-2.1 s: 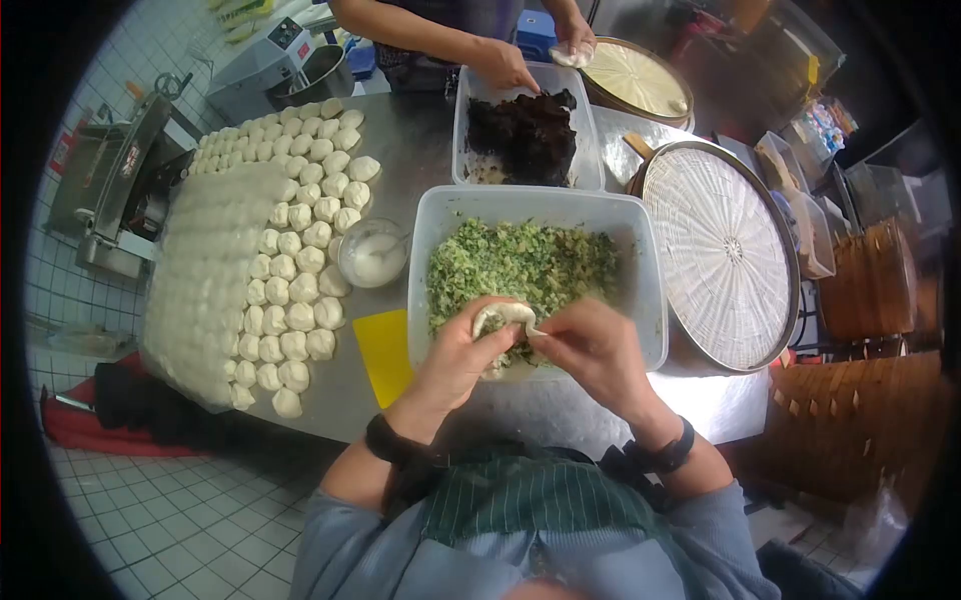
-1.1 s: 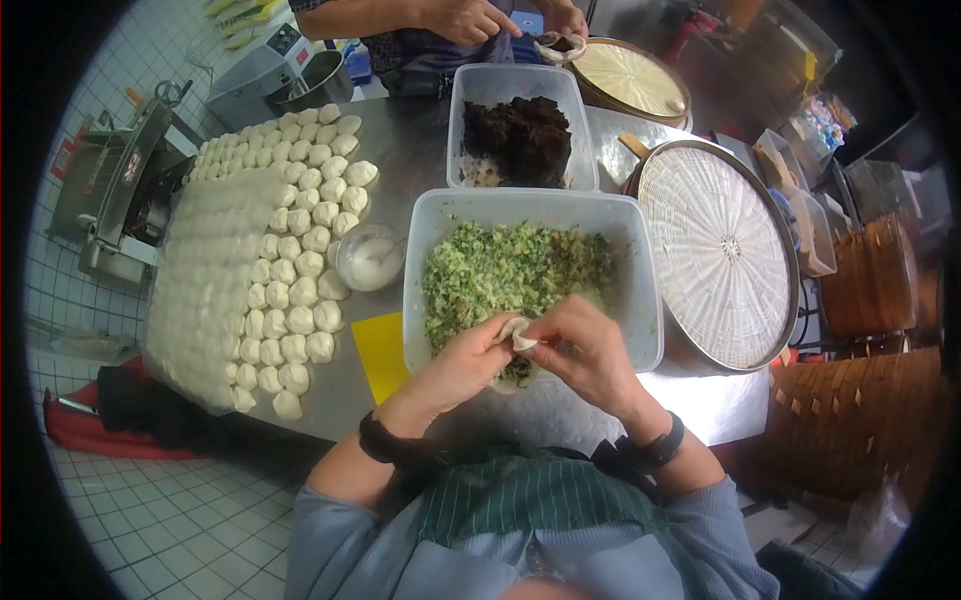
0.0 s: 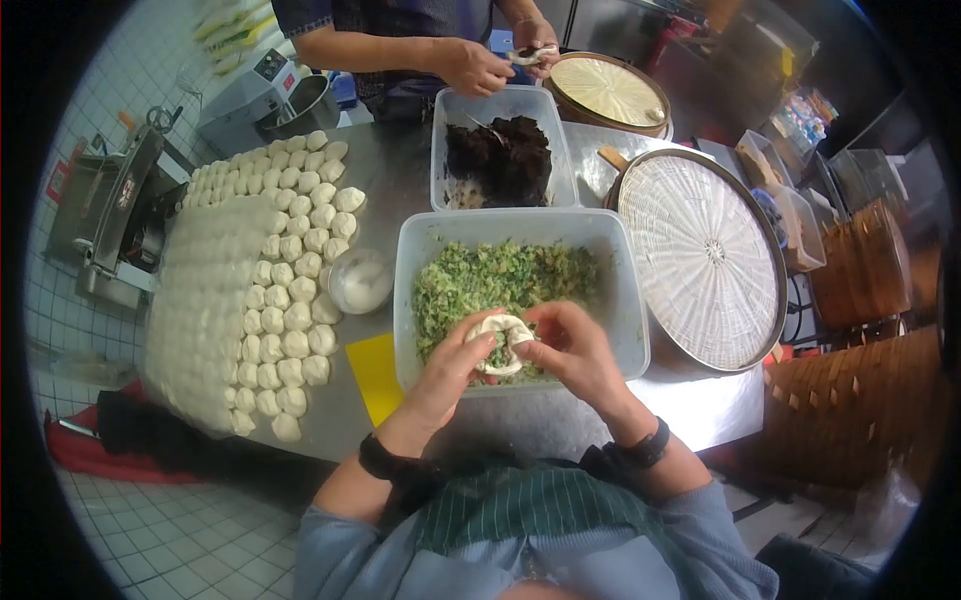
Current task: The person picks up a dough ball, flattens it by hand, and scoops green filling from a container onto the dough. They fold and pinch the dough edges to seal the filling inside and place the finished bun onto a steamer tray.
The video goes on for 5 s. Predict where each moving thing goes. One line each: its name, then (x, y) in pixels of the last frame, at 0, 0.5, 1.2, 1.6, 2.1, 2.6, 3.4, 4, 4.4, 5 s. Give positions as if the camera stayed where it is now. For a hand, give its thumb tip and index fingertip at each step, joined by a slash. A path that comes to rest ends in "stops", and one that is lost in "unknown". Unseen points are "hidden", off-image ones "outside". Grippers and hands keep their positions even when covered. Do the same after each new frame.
white dough bun with green filling: (500, 343) (497, 342) (503, 347) (503, 343) (491, 356) (488, 362) (490, 357) (482, 360) (479, 362) (457, 358)
left hand: (486, 338)/(505, 317) (492, 345)/(509, 312) (498, 351)/(517, 326) (498, 350)/(514, 312) (480, 306)/(516, 327) (463, 287)/(515, 338) (472, 292)/(513, 334) (475, 289)/(506, 345) (475, 293)/(503, 345) (443, 294)/(488, 353)
right hand: (522, 344)/(526, 330) (522, 346)/(526, 333) (523, 348)/(522, 331) (524, 348)/(529, 328) (518, 357)/(519, 333) (513, 361)/(515, 341) (522, 359)/(515, 343) (520, 367)/(508, 353) (513, 375)/(499, 364) (502, 326)/(496, 302)

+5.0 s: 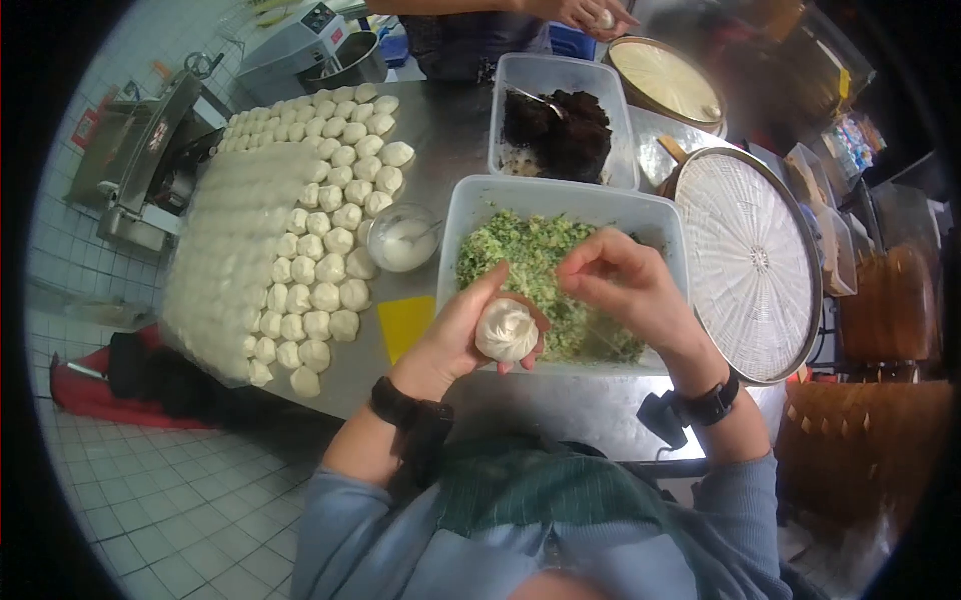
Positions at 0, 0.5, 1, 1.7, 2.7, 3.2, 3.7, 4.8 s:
white dough bun with green filling: (506, 330) (485, 322) (496, 332) (503, 343) (415, 321) (475, 305) (553, 340) (690, 198)
left hand: (500, 262)/(538, 329) (445, 261)/(512, 299) (471, 270)/(522, 309) (505, 279)/(535, 328) (400, 275)/(447, 297) (458, 257)/(500, 279) (546, 275)/(580, 312) (347, 315)/(363, 308)
right hand: (565, 304)/(560, 277) (530, 332)/(539, 313) (531, 343)/(530, 327) (544, 354)/(531, 333) (504, 272)/(507, 269) (524, 284)/(525, 278) (571, 338)/(568, 310) (687, 215)/(694, 179)

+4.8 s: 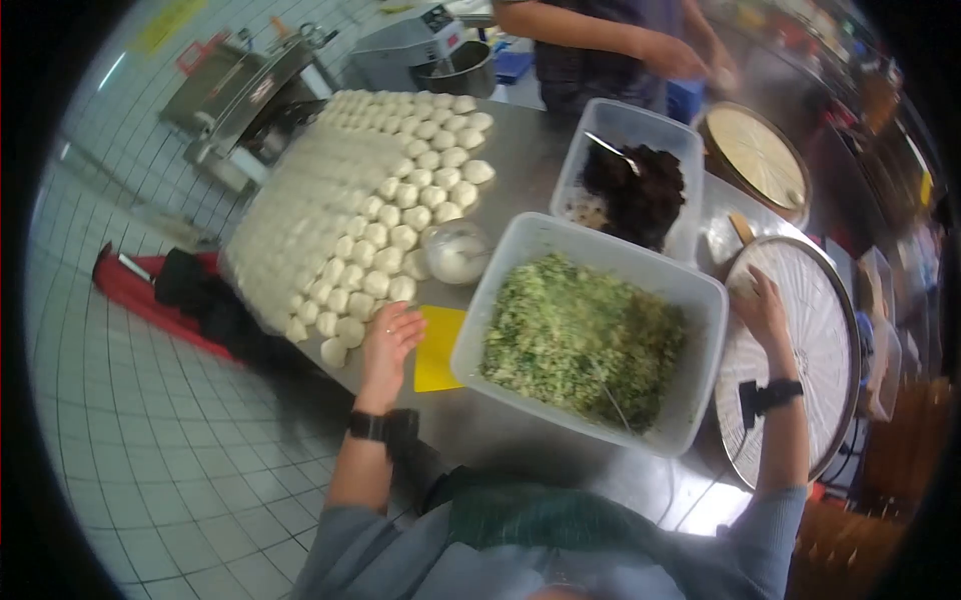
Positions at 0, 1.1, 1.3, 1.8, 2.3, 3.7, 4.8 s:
white dough ball: (401, 288) (402, 348) (393, 362) (393, 371) (408, 362) (430, 365) (470, 323)
metal filling spoon: (613, 399) hidden hidden hidden hidden (625, 397) (548, 393)
left hand: (384, 306)/(402, 304) (379, 359)/(372, 331) (359, 363)/(357, 342) (360, 355)/(366, 355) (383, 338)/(385, 342) (392, 331)/(433, 326) (448, 308)/(461, 296)
right hand: (736, 301)/(752, 265) (368, 344)/(386, 326) (355, 355)/(367, 353) (373, 369)/(363, 342) (395, 403)/(379, 378) (626, 408)/(635, 409) (554, 398)/(562, 400)

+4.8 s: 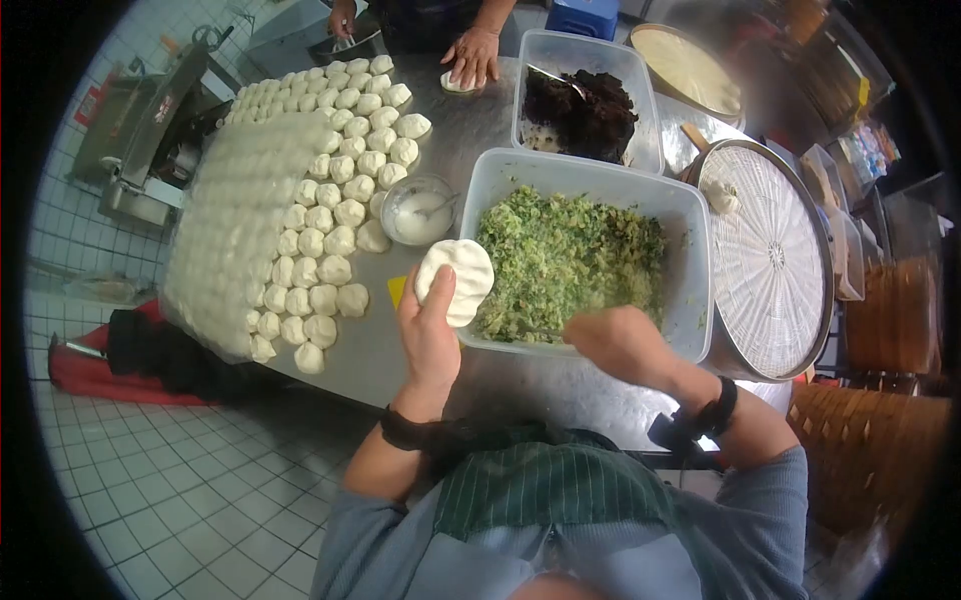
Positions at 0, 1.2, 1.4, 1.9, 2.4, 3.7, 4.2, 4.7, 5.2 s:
white dough ball: (455, 280) (519, 305) (528, 313) (536, 332) (542, 329) (548, 320) (550, 305) stops
left hand: (441, 267)/(450, 250) (515, 288)/(523, 260) (528, 299)/(533, 268) (549, 325)/(555, 292) (549, 329)/(565, 299) (539, 307)/(555, 281) (536, 294)/(559, 267) (530, 287)/(550, 252) (537, 296)/(555, 264)
right hand: (577, 334)/(583, 334) (581, 291)/(586, 279) (565, 312)/(571, 295) (569, 316)/(571, 300) (573, 320)/(577, 306) (570, 319)/(575, 297) (575, 305)/(582, 286) stops

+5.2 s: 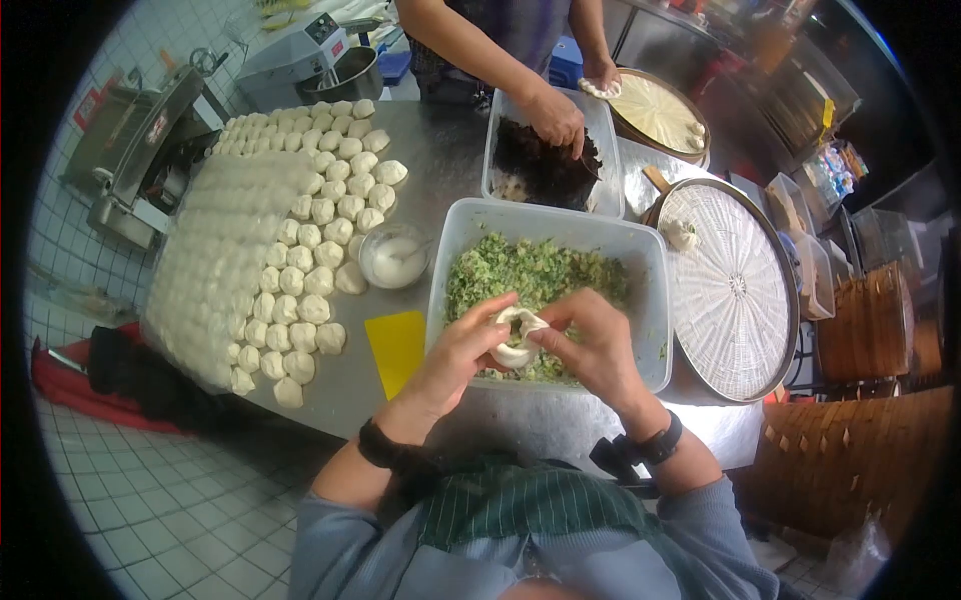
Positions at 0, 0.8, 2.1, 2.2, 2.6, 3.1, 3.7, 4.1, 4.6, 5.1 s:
white dough ball: (515, 336) (521, 344) (504, 352) (506, 353) (503, 351) (497, 352) (427, 321) (442, 328) (485, 330) (530, 360)
left hand: (502, 334)/(519, 305) (514, 350)/(533, 318) (494, 281)/(532, 330) (496, 280)/(533, 329) (489, 280)/(528, 322) (497, 276)/(529, 326) (390, 265)/(450, 293) (408, 271)/(463, 299) (456, 269)/(503, 303) (529, 293)/(560, 336)
right hand: (539, 338)/(544, 318) (537, 352)/(538, 338) (533, 355)/(530, 340) (530, 355)/(526, 335) (531, 354)/(528, 337) (528, 367)/(520, 343) (518, 321)/(517, 313) (516, 310)/(521, 308) (525, 330)/(529, 318) (566, 355)/(557, 335)

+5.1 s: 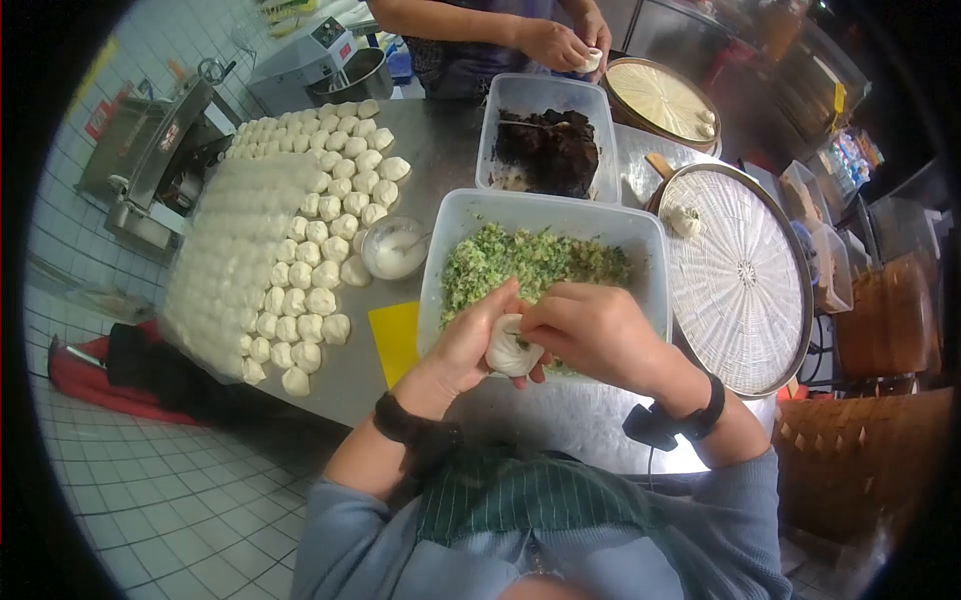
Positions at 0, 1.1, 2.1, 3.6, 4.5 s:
white dough ball: (512, 345) (687, 232) (680, 261) stops
white dough ball: (335, 327) hidden (342, 364) (351, 379) (398, 346)
left hand: (508, 277)/(544, 321) (332, 328)/(362, 316) (327, 370)/(321, 359) (335, 378)/(342, 380) (368, 334)/(392, 312)
right hand: (542, 338)/(531, 317) (673, 271)/(679, 235) (318, 369)/(334, 360) (353, 375)/(357, 362) (573, 345)/(578, 344)

